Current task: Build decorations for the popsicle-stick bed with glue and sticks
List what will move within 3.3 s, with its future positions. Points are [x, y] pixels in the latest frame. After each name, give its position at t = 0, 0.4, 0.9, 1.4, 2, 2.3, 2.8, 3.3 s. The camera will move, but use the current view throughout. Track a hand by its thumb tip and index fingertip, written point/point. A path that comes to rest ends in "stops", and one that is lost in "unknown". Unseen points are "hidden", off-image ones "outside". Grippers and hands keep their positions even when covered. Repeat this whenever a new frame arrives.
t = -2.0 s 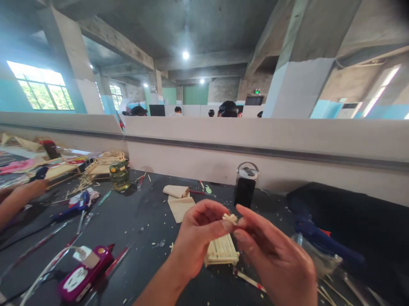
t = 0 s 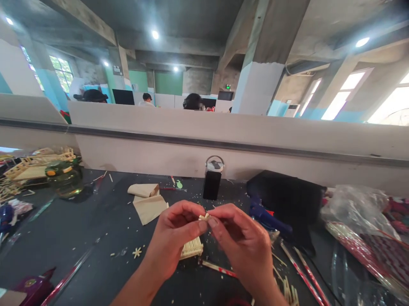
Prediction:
small wooden stick flower: [204, 218] [204, 220] [204, 227] [204, 229] [201, 232] [209, 247] [216, 242] [216, 240]
left hand: [209, 223]/[204, 218] [208, 225]/[202, 223] [208, 233]/[203, 226] [209, 236]/[203, 229] [203, 238]/[198, 228] [212, 254]/[208, 244] [218, 247]/[213, 240] [219, 247]/[214, 242]
right hand: [211, 220]/[208, 224] [211, 222]/[209, 226] [212, 230]/[210, 234] [212, 231]/[209, 236] [219, 240]/[213, 222] [223, 253]/[215, 249] [230, 254]/[223, 247] [224, 246]/[219, 251]

